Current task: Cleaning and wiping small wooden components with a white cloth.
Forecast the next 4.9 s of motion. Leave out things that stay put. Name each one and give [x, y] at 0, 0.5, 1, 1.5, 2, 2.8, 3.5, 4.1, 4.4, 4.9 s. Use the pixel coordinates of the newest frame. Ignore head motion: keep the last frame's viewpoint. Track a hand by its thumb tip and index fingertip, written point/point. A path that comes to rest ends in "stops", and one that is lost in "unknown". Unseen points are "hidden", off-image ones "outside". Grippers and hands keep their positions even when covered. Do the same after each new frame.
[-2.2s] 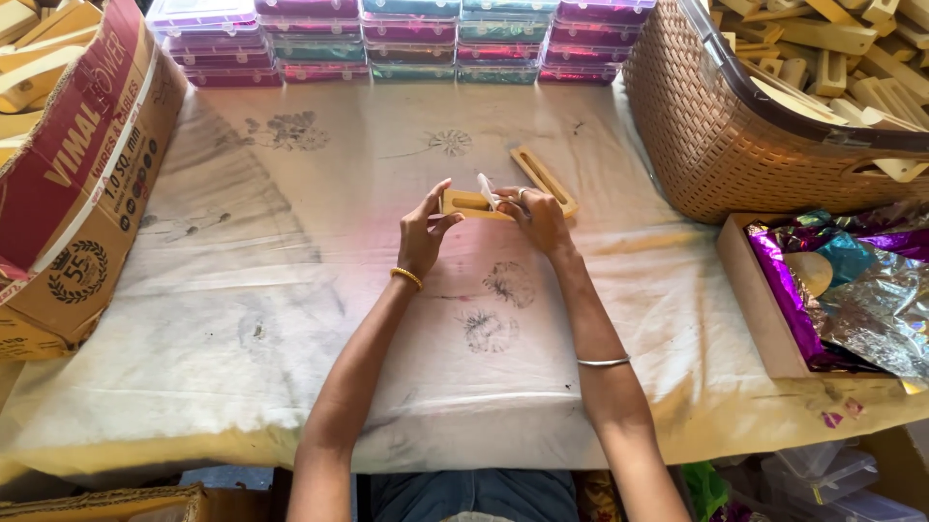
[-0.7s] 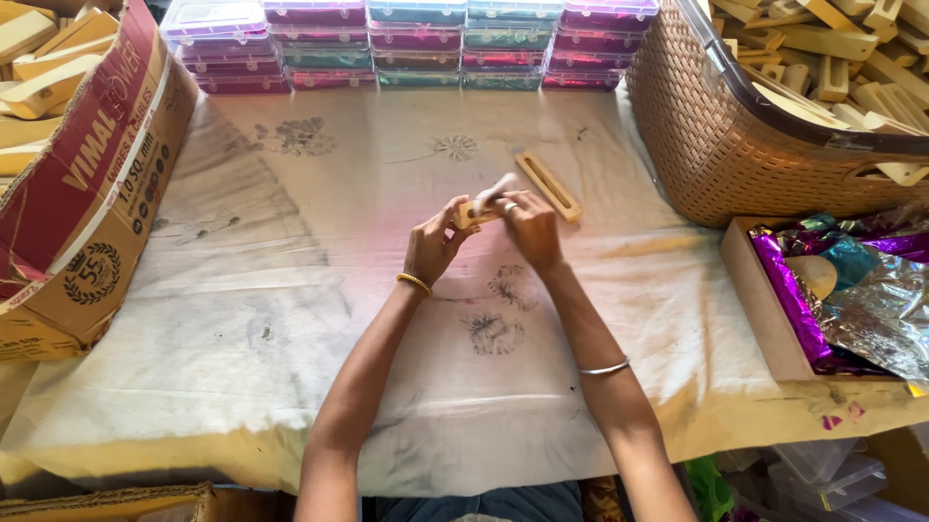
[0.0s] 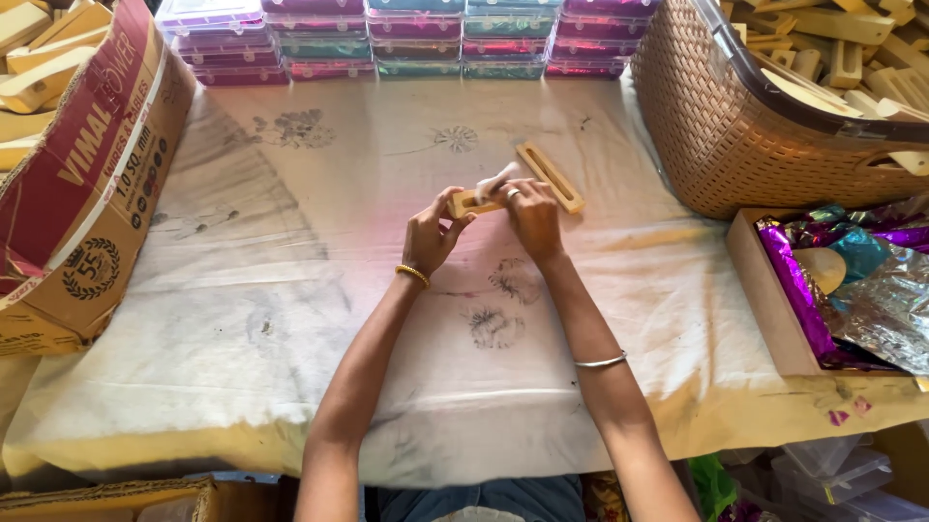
slotted wooden piece: [486, 200] [482, 202] [492, 201] [489, 199] [468, 202] [474, 207] [464, 200] [472, 179] [492, 193] [468, 179]
small white cloth: [495, 184] [484, 199] [516, 183] [505, 187] [472, 203] [500, 182] [500, 174] [482, 179] [500, 180] [471, 191]
left hand: [474, 216]/[460, 185] [469, 215]/[456, 177] [475, 218]/[465, 175] [467, 212]/[460, 175] [460, 207]/[452, 171] [458, 200]/[454, 199] [442, 193]/[439, 191] [461, 208]/[453, 195] [468, 223]/[468, 206] [451, 203]/[449, 193]
right hand: [507, 197]/[503, 193] [492, 197]/[488, 186] [519, 192]/[514, 177] [504, 196]/[506, 186] [470, 208]/[468, 186] [514, 174]/[509, 188] [518, 170]/[509, 182] [484, 186]/[463, 199] [510, 185]/[512, 171] [465, 206]/[479, 188]

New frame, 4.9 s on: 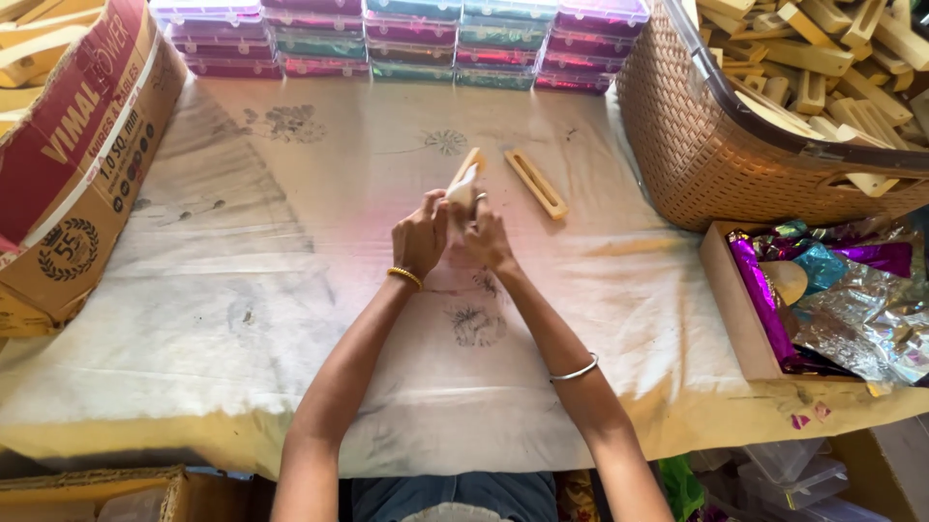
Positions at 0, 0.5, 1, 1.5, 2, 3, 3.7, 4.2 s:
slotted wooden piece: [462, 178] [491, 188] [459, 178] [453, 175] [474, 191] [444, 164] [445, 199] [475, 201]
small white cloth: [463, 191] [486, 193] [459, 222] [451, 220] [481, 207] [464, 208] [471, 214] [482, 195]
left hand: [444, 202]/[442, 191] [471, 226]/[470, 213] [447, 211]/[445, 199] [450, 206]/[439, 185] [470, 223]/[468, 213] [469, 235]/[440, 175] [423, 185]/[417, 160] [474, 210]/[476, 187]
right hand: [457, 206]/[471, 189] [507, 178]/[524, 164] [461, 202]/[449, 219] [453, 206]/[443, 204] [460, 204]/[452, 216] [460, 197]/[460, 185] [460, 216]/[467, 185] [479, 204]/[490, 182]

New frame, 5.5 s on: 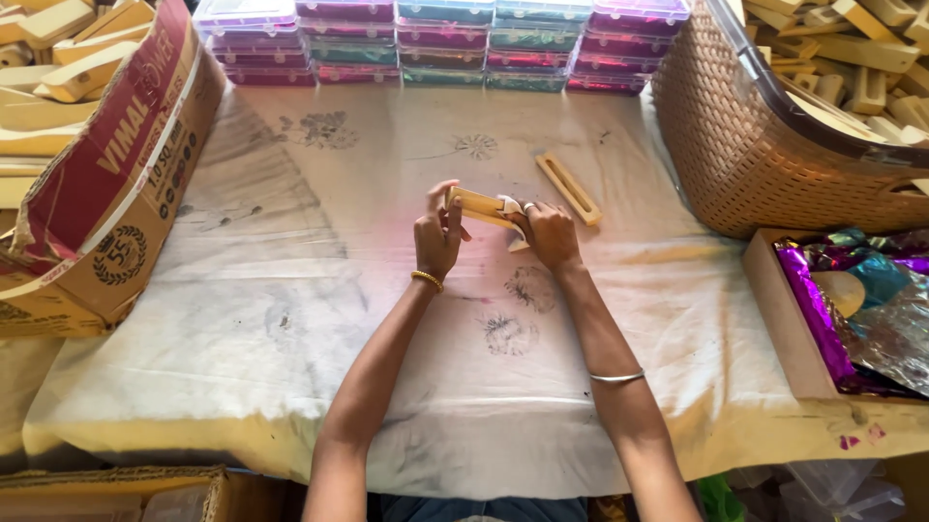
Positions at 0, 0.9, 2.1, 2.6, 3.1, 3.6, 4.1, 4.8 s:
slotted wooden piece: [485, 207] [469, 206] [493, 233] [501, 232] [497, 237] [483, 239] [480, 241] [498, 237]
small white cloth: [514, 219] [510, 208] [522, 206] [471, 234] [480, 226] [493, 213] [507, 210] [512, 202]
left hand: [459, 198]/[453, 181] [437, 189]/[437, 187] [477, 238]/[467, 228] [467, 235]/[465, 207] [466, 229]/[475, 212] [460, 226]/[479, 205] [471, 232]/[484, 204] [472, 234]/[488, 205]
right hand: [509, 216]/[519, 201] [511, 205]/[513, 200] [542, 192]/[531, 211] [459, 235]/[464, 226] [469, 235]/[469, 240] [496, 221]/[497, 224] [514, 215]/[514, 213] [464, 240]/[463, 234]

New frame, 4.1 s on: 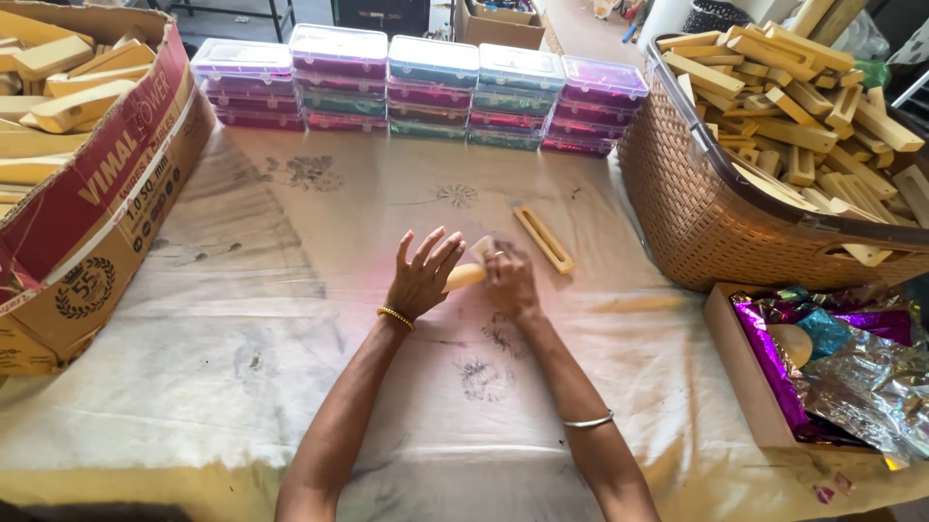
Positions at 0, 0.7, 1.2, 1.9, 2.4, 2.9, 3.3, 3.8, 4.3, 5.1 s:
slotted wooden piece: [457, 277] [474, 274] [468, 270] [487, 274] [484, 264] [489, 266] [478, 244] [478, 277] [469, 289] [448, 265]
small white cloth: [483, 249] [488, 242] [491, 237] [511, 245] [449, 256] [457, 256] [452, 252] [500, 276] [479, 261] [484, 267]
left hand: [449, 268]/[462, 242] [450, 271]/[466, 243] [445, 271]/[453, 254] [456, 279]/[466, 267] [443, 271]/[437, 266] [453, 269]/[447, 265] [449, 265]/[443, 267] [472, 282]/[461, 283] [466, 275]/[461, 269] [418, 252]/[423, 246]
right hand: [489, 254]/[490, 253] [442, 275]/[441, 270] [499, 242]/[499, 243] [537, 234]/[521, 255] [447, 270]/[453, 259] [455, 269]/[467, 264] [448, 275]/[445, 248] [507, 251]/[514, 272] [463, 275]/[480, 275] [468, 286]/[478, 261]

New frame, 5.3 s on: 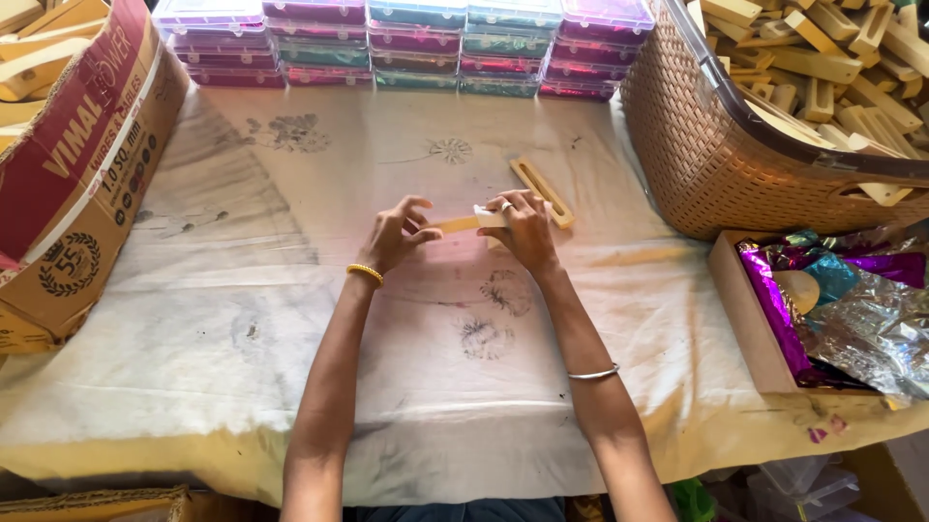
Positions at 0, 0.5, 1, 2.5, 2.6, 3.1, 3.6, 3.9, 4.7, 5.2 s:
slotted wooden piece: [462, 223] [484, 219] [473, 213] [472, 216] [479, 211] [479, 217] [471, 226] [464, 230] [431, 206] [431, 224]
small white cloth: [491, 219] [450, 216] [493, 206] [480, 201] [498, 196] [453, 207] [473, 215] [478, 217] [461, 227] [501, 177]
left hand: [439, 233]/[429, 205] [444, 227]/[438, 194] [451, 229]/[443, 199] [455, 236]/[435, 192] [454, 231]/[447, 209] [442, 207]/[440, 201] [460, 209]/[448, 194] [458, 205]/[454, 219] [447, 208]/[443, 214] [421, 196]/[446, 223]
right hand: [478, 232]/[490, 205] [454, 227]/[456, 218] [505, 215]/[503, 207] [489, 219]/[474, 207] [503, 211]/[493, 192] [459, 222]/[457, 197] [481, 212]/[484, 212] [469, 219]/[475, 219] [461, 214]/[462, 220] [505, 201]/[517, 174]

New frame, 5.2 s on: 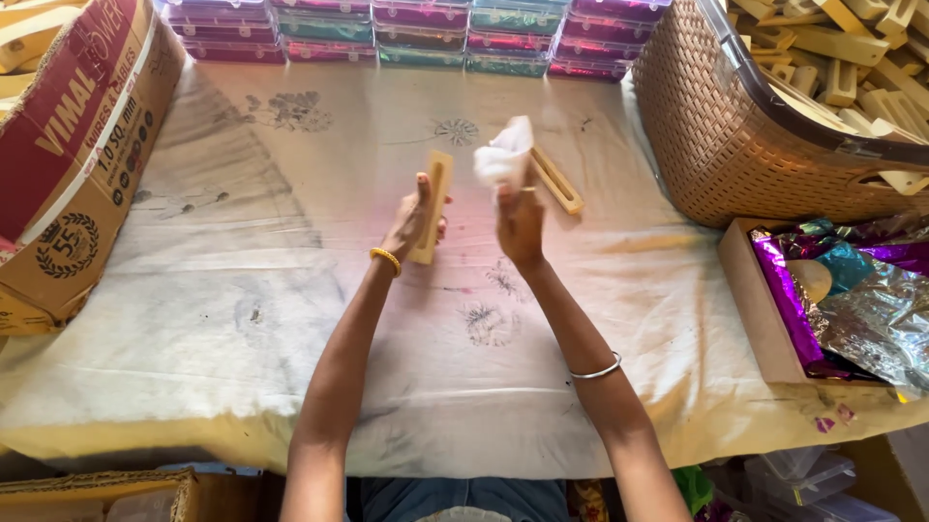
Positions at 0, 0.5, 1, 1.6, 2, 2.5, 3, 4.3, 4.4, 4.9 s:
slotted wooden piece: [431, 206] [476, 215] [483, 217] [451, 223] [460, 217] [458, 214] [475, 209] [416, 167] stops
slotted wooden piece: [552, 177] [552, 177] [552, 177] [552, 177] [552, 177] [552, 177] [552, 177] [519, 178] [488, 192] [469, 204]
small white cloth: [504, 157] [508, 154] [501, 177] [507, 228] [522, 179] [481, 192] [428, 218] [532, 180] [506, 187] [486, 189]
left hand: [420, 176]/[447, 204] [500, 217]/[485, 220] [507, 250]/[480, 199] [461, 214]/[474, 198] [451, 228]/[440, 211] [449, 215]/[447, 194] [405, 178]/[446, 198] [442, 211]/[431, 174] [452, 216]/[435, 175] [447, 220]/[439, 189]
right hand: [507, 182]/[520, 154] [509, 175]/[508, 168] [493, 187]/[501, 154] [495, 187]/[492, 215] [506, 178]/[533, 168] [478, 199]/[483, 197] [436, 229]/[422, 198] [539, 189]/[544, 174] [521, 201]/[511, 182] [488, 210]/[483, 197]

